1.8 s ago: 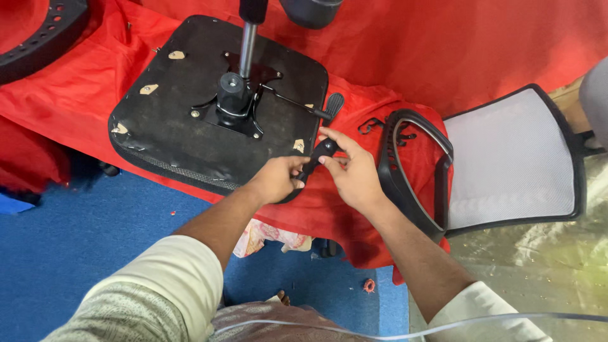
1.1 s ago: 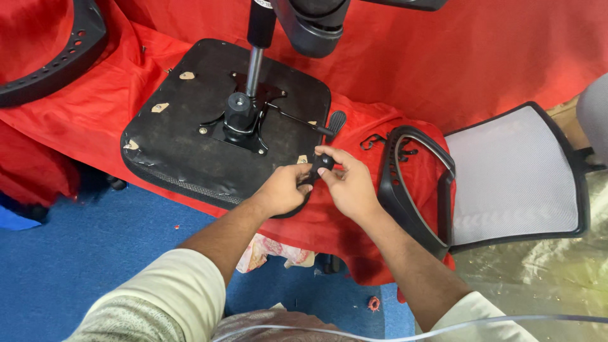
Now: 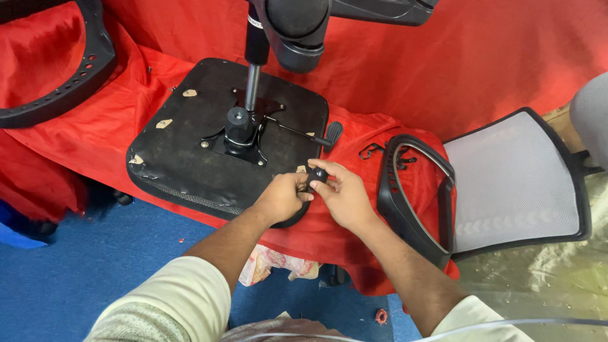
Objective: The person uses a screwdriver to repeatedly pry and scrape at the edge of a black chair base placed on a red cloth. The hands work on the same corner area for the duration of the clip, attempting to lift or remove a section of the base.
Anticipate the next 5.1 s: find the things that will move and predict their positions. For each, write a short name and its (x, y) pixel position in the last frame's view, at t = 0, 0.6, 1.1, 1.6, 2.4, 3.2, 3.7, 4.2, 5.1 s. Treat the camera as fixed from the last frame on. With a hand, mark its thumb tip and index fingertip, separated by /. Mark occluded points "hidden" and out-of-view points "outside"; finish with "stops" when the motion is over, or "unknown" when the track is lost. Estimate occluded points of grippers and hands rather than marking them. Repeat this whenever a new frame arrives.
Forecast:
black-handled screwdriver: (314, 179) (315, 178) (315, 180) (316, 180) (319, 179) (321, 177) (322, 176) (328, 176) (320, 179)
right hand: (311, 184)/(308, 160) (313, 182)/(309, 158) (313, 184)/(310, 161) (313, 185)/(312, 159) (313, 184)/(314, 159) (319, 181)/(320, 154) (322, 178)/(322, 154) (323, 179)/(324, 160) (321, 183)/(317, 159)

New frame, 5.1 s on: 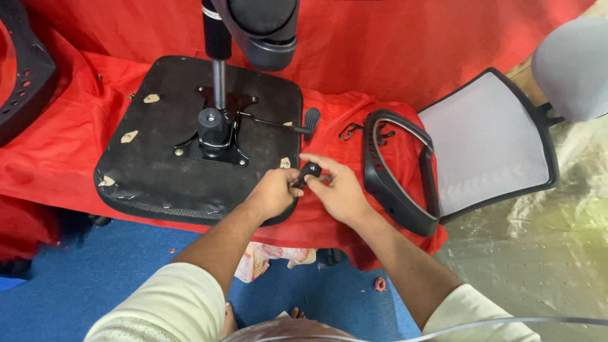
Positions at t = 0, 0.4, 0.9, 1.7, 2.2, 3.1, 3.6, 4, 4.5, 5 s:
left hand: (301, 191)/(305, 185) (301, 200)/(293, 187) (306, 201)/(297, 187) (301, 196)/(299, 189) (307, 200)/(298, 186) (303, 197)/(301, 186) (298, 196)/(294, 190) (302, 196)/(300, 186) (303, 207)/(294, 186) (274, 218)/(285, 199)

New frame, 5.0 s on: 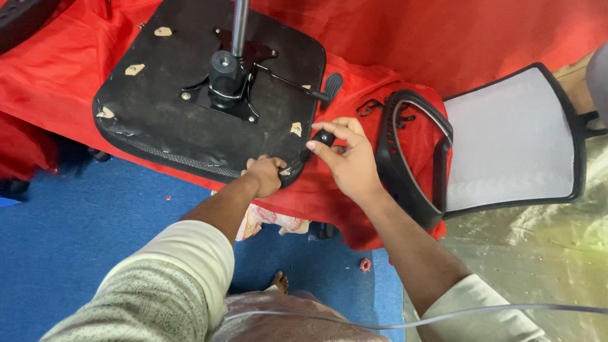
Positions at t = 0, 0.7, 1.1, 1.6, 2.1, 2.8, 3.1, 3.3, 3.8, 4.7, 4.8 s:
right hand: (311, 146)/(312, 128) (318, 151)/(317, 124) (318, 152)/(319, 132) (312, 151)/(310, 130) (315, 151)/(317, 128) (314, 153)/(309, 129) (302, 152)/(304, 133) (310, 154)/(307, 123) (304, 158)/(303, 122) (313, 156)/(313, 138) (313, 160)/(309, 143)

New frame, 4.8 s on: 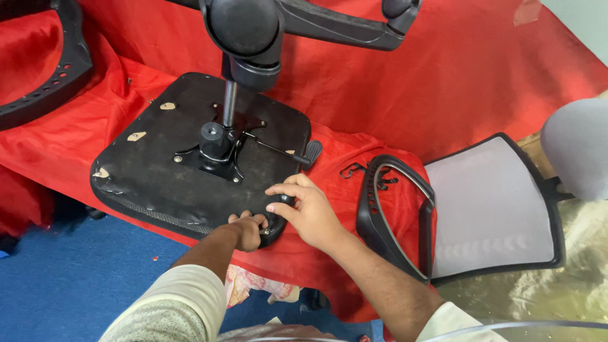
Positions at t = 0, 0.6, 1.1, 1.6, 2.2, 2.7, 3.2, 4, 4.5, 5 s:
black-handled screwdriver: (283, 202) (284, 205) (274, 205) (261, 205) (262, 205) (258, 204) (260, 204) (271, 201) (270, 200) (275, 199)
left hand: (250, 246)/(266, 226) (251, 245)/(270, 229) (247, 244)/(267, 227) (242, 239)/(263, 227) (241, 240)/(266, 222) (241, 241)/(260, 225) (243, 240)/(264, 227) (244, 240)/(263, 227) (245, 242)/(266, 225) (255, 233)/(265, 214)
right hand: (272, 211)/(270, 196) (273, 216)/(270, 198) (266, 211)/(262, 197) (248, 212)/(252, 195) (253, 209)/(255, 195) (247, 207)/(250, 192) (253, 205)/(256, 192) (261, 201)/(266, 189) (257, 203)/(261, 183) (264, 198)/(269, 180)

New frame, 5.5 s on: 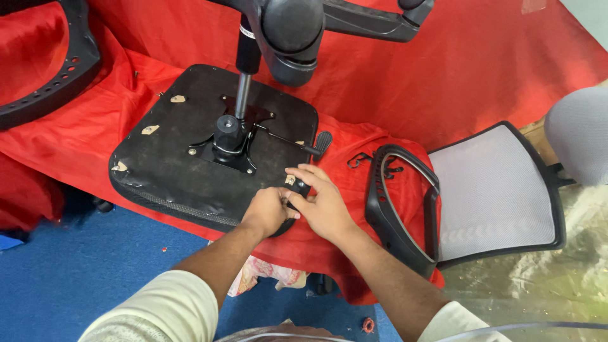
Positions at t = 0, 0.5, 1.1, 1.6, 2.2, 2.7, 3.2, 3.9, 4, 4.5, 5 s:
black-handled screwdriver: (295, 191) (297, 187) (306, 187) (310, 190) (319, 194) (321, 190) (313, 191) stops
left hand: (296, 216)/(291, 206) (301, 204)/(299, 198) (299, 203)/(304, 194) (301, 207)/(302, 200) (303, 207)/(309, 195) (311, 212)/(313, 198) (309, 210)/(313, 201) (295, 208)/(301, 200) (295, 212)/(295, 201) (302, 214)/(301, 199) (302, 216)/(298, 203)
right hand: (288, 194)/(289, 172) (295, 192)/(292, 169) (300, 187)/(299, 169) (310, 194)/(307, 173) (313, 196)/(313, 179) (315, 193)/(318, 173) (311, 196)/(310, 173) (300, 195)/(300, 175) (303, 197)/(303, 171) stops

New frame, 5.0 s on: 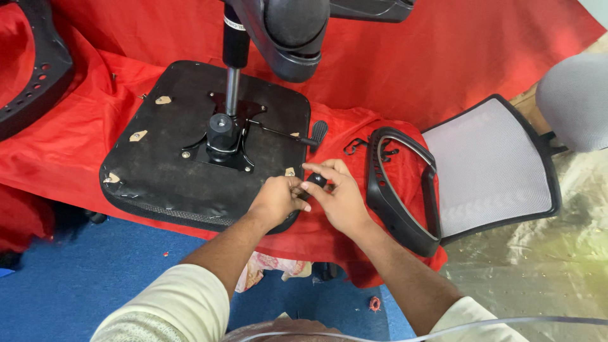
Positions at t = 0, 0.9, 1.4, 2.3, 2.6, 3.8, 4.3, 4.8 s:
left hand: (305, 209)/(300, 197) (298, 199)/(308, 187) (304, 202)/(306, 192) (304, 202)/(301, 191) (307, 199)/(311, 188) (296, 196)/(298, 191) (305, 198)/(306, 185) (307, 205)/(305, 188)
right hand: (306, 187)/(304, 166) (311, 186)/(310, 158) (309, 189)/(306, 161) (302, 186)/(302, 163) (306, 185)/(304, 157) (305, 182)/(301, 158) (309, 182)/(310, 154) (308, 188)/(310, 162)

